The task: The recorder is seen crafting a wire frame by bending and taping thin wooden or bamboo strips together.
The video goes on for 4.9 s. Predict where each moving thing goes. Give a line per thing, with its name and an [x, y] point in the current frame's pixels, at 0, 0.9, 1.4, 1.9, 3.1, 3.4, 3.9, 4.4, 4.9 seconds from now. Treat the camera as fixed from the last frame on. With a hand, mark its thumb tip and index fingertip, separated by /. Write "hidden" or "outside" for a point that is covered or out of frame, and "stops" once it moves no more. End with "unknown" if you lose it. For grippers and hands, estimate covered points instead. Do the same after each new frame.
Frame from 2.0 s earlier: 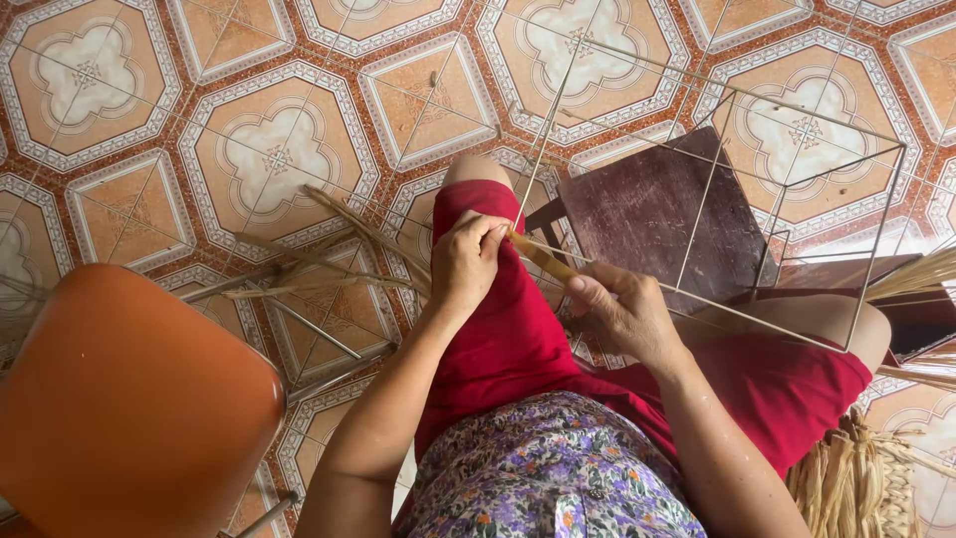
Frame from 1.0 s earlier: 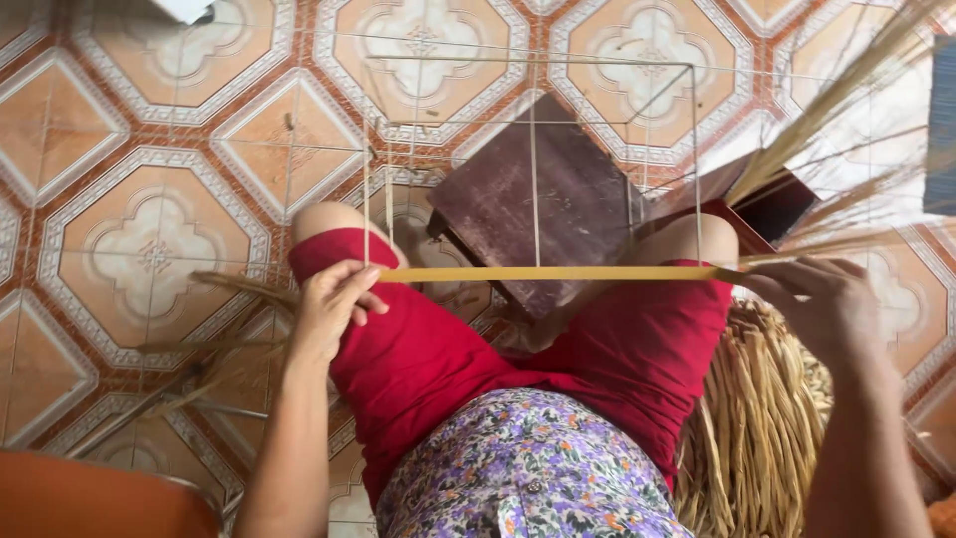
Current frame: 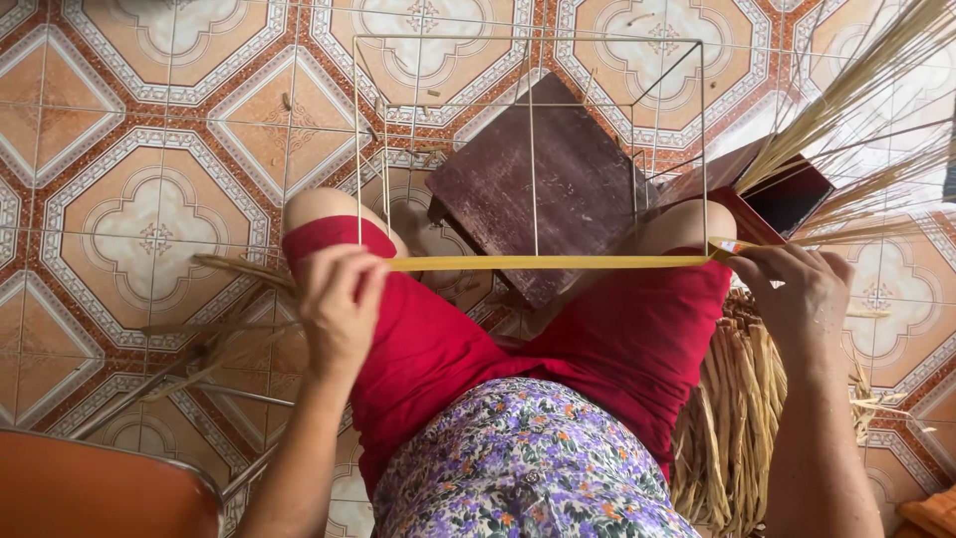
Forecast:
box-shaped wire frame: [530, 152] [529, 165] [526, 154] [481, 226] [505, 229] [517, 227] [524, 215] [524, 195] [464, 297]
roll of yellow tape: [751, 254] [747, 261] [733, 254] [661, 315] [746, 385] [757, 328] [725, 300] [719, 302] [580, 319]
left hand: [383, 263]/[372, 260] [579, 268]/[591, 247] [676, 261]/[670, 263] [617, 398]/[598, 353] [413, 371]/[407, 351] [406, 353]/[399, 347] [430, 340]/[424, 313] [654, 327]/[642, 322] [583, 481]/[531, 427]
right hand: [731, 260]/[744, 259] [721, 262]/[737, 261] [712, 265]/[734, 264] [647, 349]/[663, 310] [759, 433]/[761, 403] [740, 349]/[759, 326] [712, 313]/[720, 290] [691, 308]/[697, 288] [586, 391]/[606, 311]

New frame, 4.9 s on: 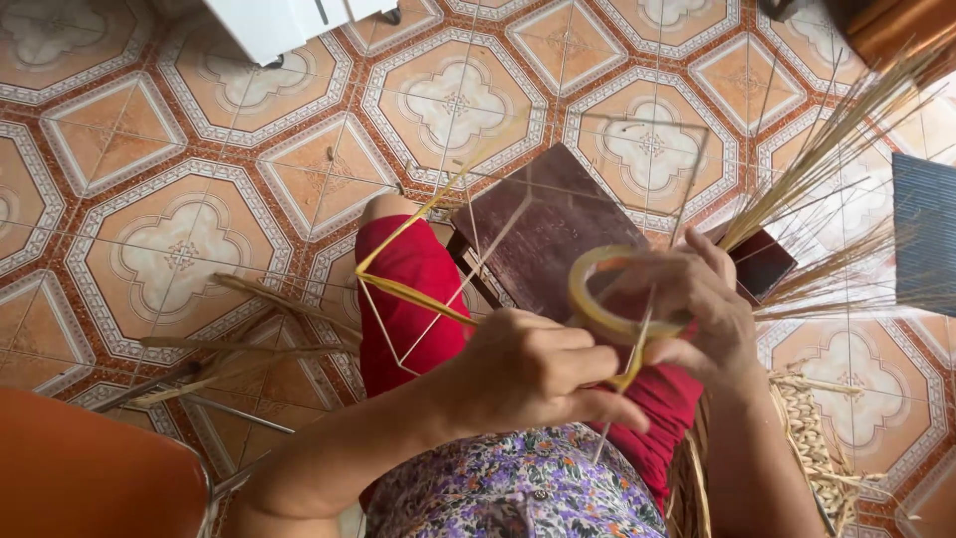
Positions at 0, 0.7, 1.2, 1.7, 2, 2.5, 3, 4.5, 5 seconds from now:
box-shaped wire frame: [530, 269] [556, 311] [563, 294] [548, 282] [561, 297] [565, 295] [565, 293] [550, 269] [540, 275]
roll of yellow tape: [627, 294] [564, 239] [510, 249] [506, 336] [740, 356] [870, 360] [845, 313] [763, 310] [750, 327]
left hand: [634, 425]/[584, 383] [386, 224]/[423, 207] [410, 275]/[437, 262] [407, 307]/[412, 288] [386, 339]/[387, 328] [380, 342]/[378, 336] [374, 324]/[374, 324] [605, 312]/[608, 282] [760, 319]/[758, 308]
right hand: [635, 350]/[647, 294] [527, 287]/[576, 271] [466, 299]/[513, 278] [513, 409]/[528, 348] [794, 400]/[770, 361] [849, 363]/[877, 357] [828, 303]/[852, 304] [771, 294]/[760, 296] [774, 311]/[767, 310]

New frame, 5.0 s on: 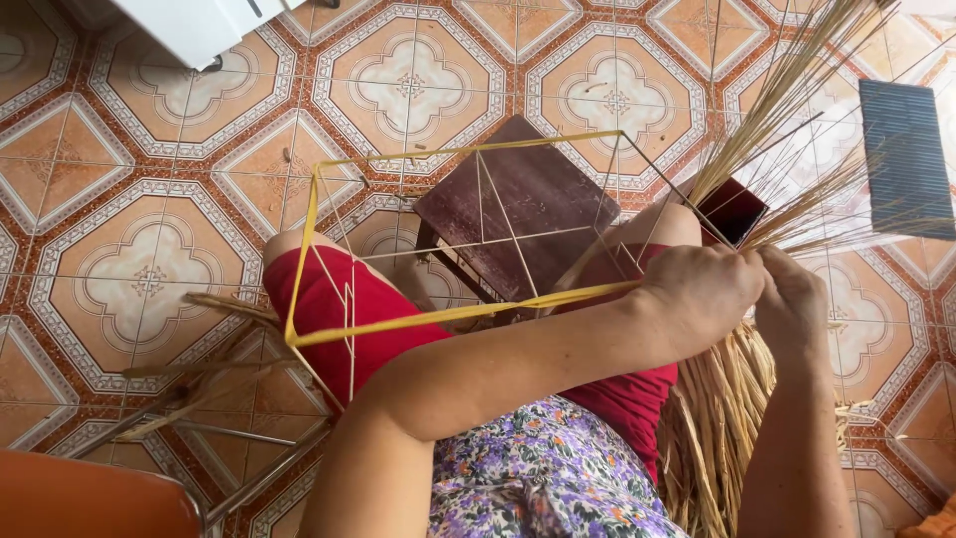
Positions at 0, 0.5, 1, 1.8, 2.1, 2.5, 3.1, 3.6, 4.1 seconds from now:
box-shaped wire frame: [508, 262] [496, 246] [532, 250] [519, 250] [525, 244] [524, 242] [529, 235] [525, 196] [537, 202]
roll of yellow tape: [718, 294] [694, 327] [539, 351] [772, 354] [777, 308] [720, 289] [651, 280] [667, 284] [552, 276]
left hand: [730, 283]/[727, 272] [660, 415]/[641, 364] [495, 370]/[482, 348] [430, 362]/[422, 352] [426, 351]/[418, 348] [424, 335]/[422, 326] [599, 314]/[597, 314] [663, 303]/[634, 322] [476, 300]/[479, 326]
right hand: [748, 271]/[741, 271] [683, 352]/[701, 308] [525, 398]/[555, 348] [812, 411]/[793, 381] [776, 329]/[784, 302] [736, 300]/[733, 283] [690, 314]/[667, 301] [702, 307]/[690, 293] [530, 315]/[564, 273]

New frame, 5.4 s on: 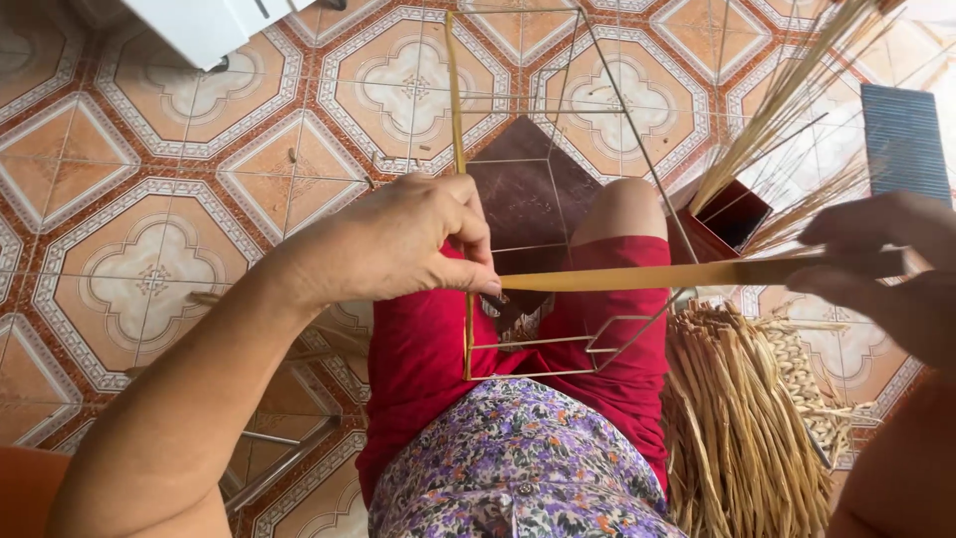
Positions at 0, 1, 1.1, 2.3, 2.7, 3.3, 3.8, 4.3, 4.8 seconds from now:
box-shaped wire frame: [560, 194] [556, 193] [536, 191] [522, 219] [524, 226] [531, 216] [555, 220] [556, 219] [543, 207]
roll of yellow tape: [829, 267] [619, 261] [610, 248] [489, 260] [498, 241] [823, 288] [764, 295] [718, 287] hidden
left hand: [493, 299]/[474, 280] [577, 280]/[566, 277] [610, 263]/[599, 254] [447, 266]/[431, 244] [463, 272]/[442, 261] [444, 285]/[439, 266] [448, 292]/[447, 269] [501, 274]/[496, 265] [703, 298]/[694, 294]
right hand: [848, 268]/[861, 225] [697, 292]/[647, 283] [680, 273]/[638, 266] [480, 269]/[501, 255] [494, 202]/[495, 181] [857, 286]/[850, 268] [746, 295]/[754, 274] [723, 294]/[728, 282] [710, 282]/[704, 288]

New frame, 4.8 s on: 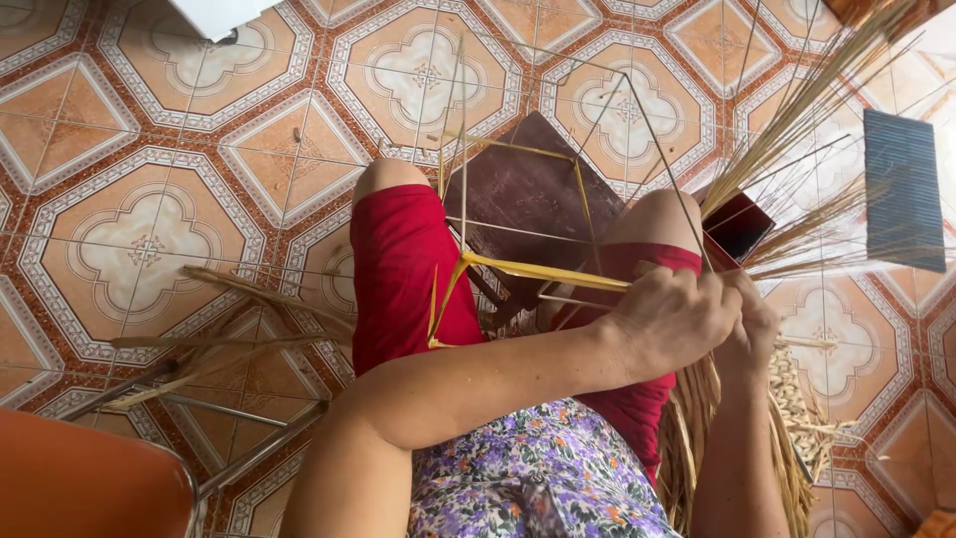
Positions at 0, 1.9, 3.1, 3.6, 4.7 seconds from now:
box-shaped wire frame: [560, 202] [563, 207] [559, 217] [557, 222] [549, 226]
roll of yellow tape: hidden [905, 272] [726, 230] [723, 232] [634, 382]
left hand: [714, 304]/[706, 299] [392, 227]/[393, 225] [469, 221]/[478, 210] [700, 209]/[696, 200] [581, 402]/[555, 358]
right hand: [718, 289]/[711, 296] [878, 268]/[883, 267] [762, 220]/[742, 228] [759, 225]/[736, 229] [625, 409]/[639, 377]

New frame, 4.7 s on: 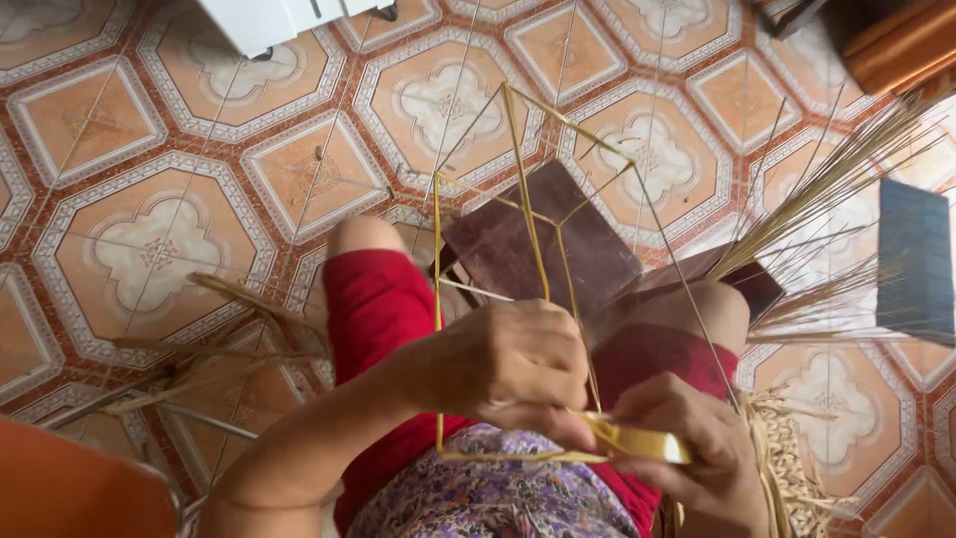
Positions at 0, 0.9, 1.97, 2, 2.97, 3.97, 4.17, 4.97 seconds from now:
box-shaped wire frame: [560, 276] [565, 295] [552, 266] [550, 264] [515, 329] [554, 268] [549, 272] [558, 273]
roll of yellow tape: [635, 439] [755, 479] [654, 398] [652, 396] [582, 396] hidden hidden [786, 293]
left hand: [581, 462]/[557, 412] [459, 420]/[452, 404] [586, 426]/[570, 409] [604, 427]/[586, 410] [514, 447]/[442, 382] [383, 281]/[385, 269] [368, 267]/[368, 266] [361, 268]/[361, 263]
right hand: [623, 466]/[640, 434] [748, 501]/[775, 473] [671, 435]/[669, 404] [671, 432]/[668, 402] [590, 403]/[592, 368] unknown

